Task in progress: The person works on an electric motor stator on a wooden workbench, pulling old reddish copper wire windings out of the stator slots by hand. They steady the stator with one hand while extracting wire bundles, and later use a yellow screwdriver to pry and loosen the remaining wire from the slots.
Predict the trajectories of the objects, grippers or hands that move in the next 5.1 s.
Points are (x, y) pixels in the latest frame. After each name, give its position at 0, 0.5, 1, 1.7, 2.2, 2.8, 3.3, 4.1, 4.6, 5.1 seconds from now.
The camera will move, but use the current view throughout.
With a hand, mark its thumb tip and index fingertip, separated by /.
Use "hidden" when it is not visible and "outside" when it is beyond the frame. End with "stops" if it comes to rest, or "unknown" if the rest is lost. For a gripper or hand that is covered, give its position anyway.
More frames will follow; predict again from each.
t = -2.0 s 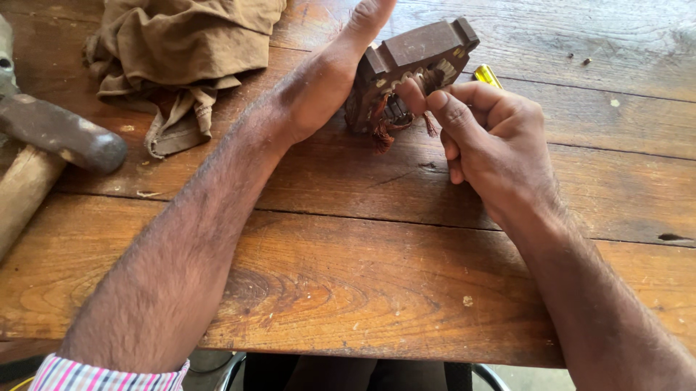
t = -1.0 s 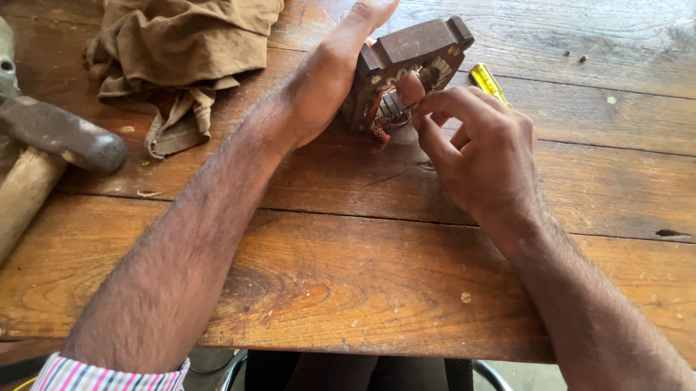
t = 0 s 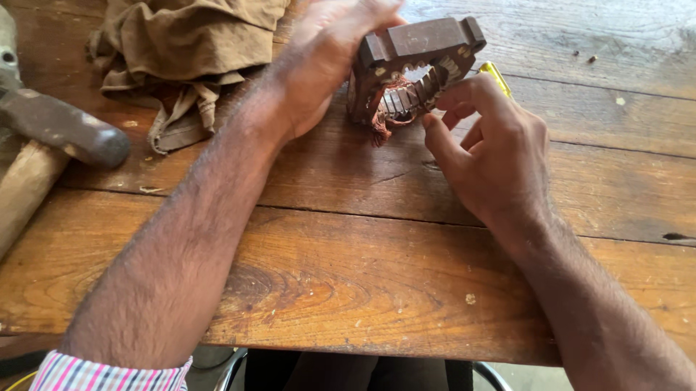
left hand: outside/(413, 42) outside/(403, 53) outside/(409, 26) outside/(406, 66) outside/(424, 45) outside/(419, 65) outside/(408, 47) outside/(415, 40) outside/(390, 50) outside/(403, 77)
right hand: (429, 121)/(445, 104) (423, 118)/(427, 96) (426, 125)/(431, 103) (405, 116)/(421, 103) (403, 120)/(419, 99) (424, 119)/(424, 107) (426, 122)/(433, 106) (425, 125)/(430, 113) (421, 120)/(428, 111) (437, 116)/(446, 106)

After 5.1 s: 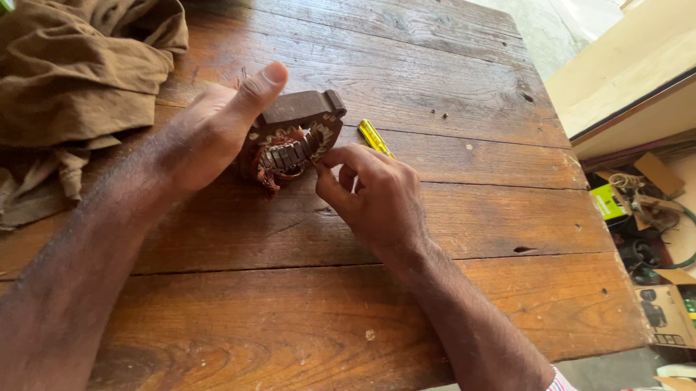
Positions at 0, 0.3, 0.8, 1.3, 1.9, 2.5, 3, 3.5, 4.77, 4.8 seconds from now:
left hand: (272, 69)/(288, 136) (276, 78)/(290, 147) (281, 79)/(300, 122) (280, 120)/(288, 133) (269, 151)/(286, 143) (281, 153)/(290, 138) (276, 142)/(291, 131) (271, 145)/(288, 139) (270, 111)/(272, 116) (270, 110)/(273, 115)
right hand: (320, 169)/(327, 160) (316, 174)/(320, 154) (304, 182)/(300, 145) (310, 174)/(299, 149) (307, 168)/(297, 138) (304, 169)/(295, 141) (303, 169)/(296, 142) (311, 168)/(296, 143) (315, 165)/(318, 157) (316, 165)/(319, 157)

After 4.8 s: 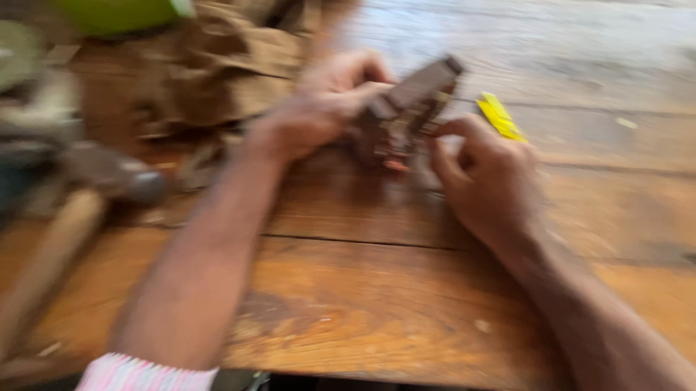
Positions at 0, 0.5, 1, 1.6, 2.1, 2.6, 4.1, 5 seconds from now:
brown motor stator with copper windings: (407, 112) (413, 111) (414, 110) (410, 111) (412, 109) (411, 109) (389, 129) (409, 116)
left hand: (391, 86)/(393, 91) (400, 89)/(400, 93) (400, 78)/(404, 82) (391, 36)/(407, 113) (392, 31)/(407, 107) (406, 40)/(415, 122) (405, 9)/(438, 89) (427, 44)/(447, 147)
right hand: (433, 142)/(437, 135) (433, 142)/(443, 131) (431, 145)/(444, 136) (432, 149)/(435, 138) (425, 136)/(419, 134) (425, 133)/(423, 128) unknown

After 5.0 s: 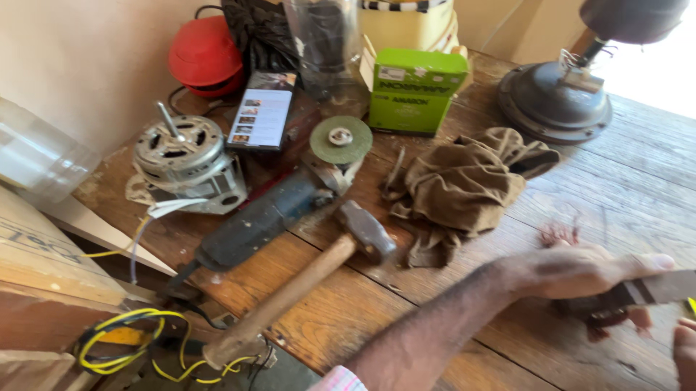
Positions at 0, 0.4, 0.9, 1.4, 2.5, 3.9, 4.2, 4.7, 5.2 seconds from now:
brown motor stator with copper windings: (636, 298) (650, 305) (639, 294) (640, 294) (635, 292) (634, 291) (619, 283) (622, 285) (616, 281)
left hand: (690, 259)/(666, 340) (676, 270)/(656, 244) (671, 261)/(630, 306) (671, 262)/(651, 302) (659, 249)/(637, 288) (651, 259)/(632, 284) (619, 274)/(610, 275) (614, 297)/(615, 284) (610, 277)/(599, 272)
right hand: (661, 318)/(669, 313) (666, 337)/(675, 326) (670, 324)/(670, 315) (645, 318)/(642, 315) (639, 317)/(634, 314) (641, 319)/(647, 316) (643, 314)/(650, 309) (639, 314)/(648, 310) (642, 322)/(645, 317)

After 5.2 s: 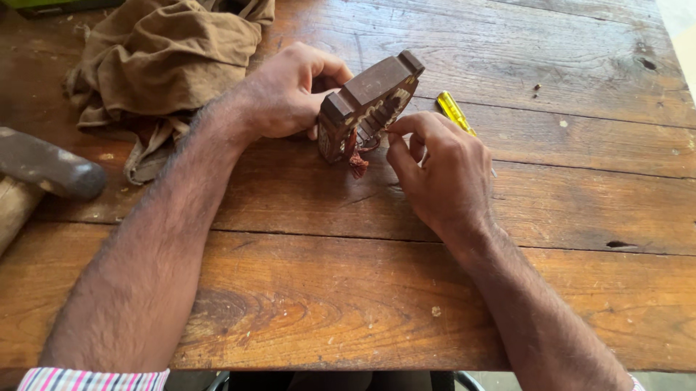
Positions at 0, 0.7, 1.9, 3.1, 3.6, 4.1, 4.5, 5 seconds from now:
left hand: (358, 105)/(355, 104) (341, 121)/(353, 102) (351, 124)/(360, 110) (338, 100)/(356, 91) (351, 60)/(346, 114) (355, 56)/(360, 120) (330, 98)/(336, 95) (310, 99)/(331, 90)
right hand: (393, 138)/(396, 132) (394, 141)/(394, 130) (388, 140)/(382, 118) (406, 127)/(409, 136) (383, 139)/(378, 145) (381, 131)/(370, 132) (394, 132)/(396, 118) (394, 147)/(400, 135)

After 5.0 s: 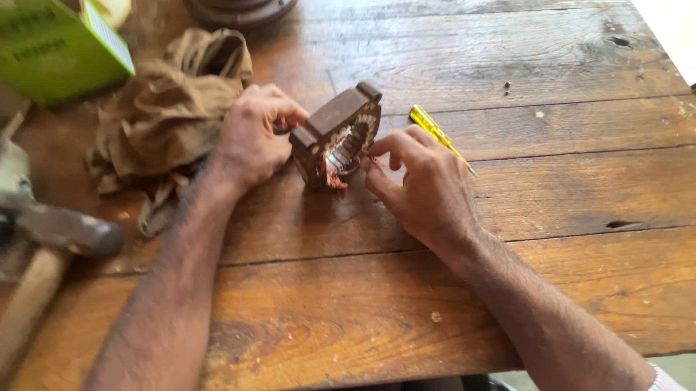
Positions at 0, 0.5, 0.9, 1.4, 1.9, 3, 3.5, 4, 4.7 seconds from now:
brown motor stator with copper windings: (336, 137) (336, 136) (331, 136) (319, 136) (323, 134) (333, 133) (339, 133) stops
left hand: (294, 134)/(311, 124) (316, 92)/(326, 109) (301, 119)/(315, 115) (295, 132)/(310, 101) (309, 100)/(327, 136) (313, 130)/(323, 114) (322, 142)/(331, 134) (329, 146)/(335, 135) (326, 129)/(326, 126)
right hand: (371, 166)/(375, 154) (373, 157)/(376, 153) (365, 152)/(370, 144) (366, 146)/(369, 129) (363, 153)/(368, 135) (365, 160)/(371, 152) (363, 165)/(349, 144) (367, 166)/(341, 139) (362, 162)/(362, 145)

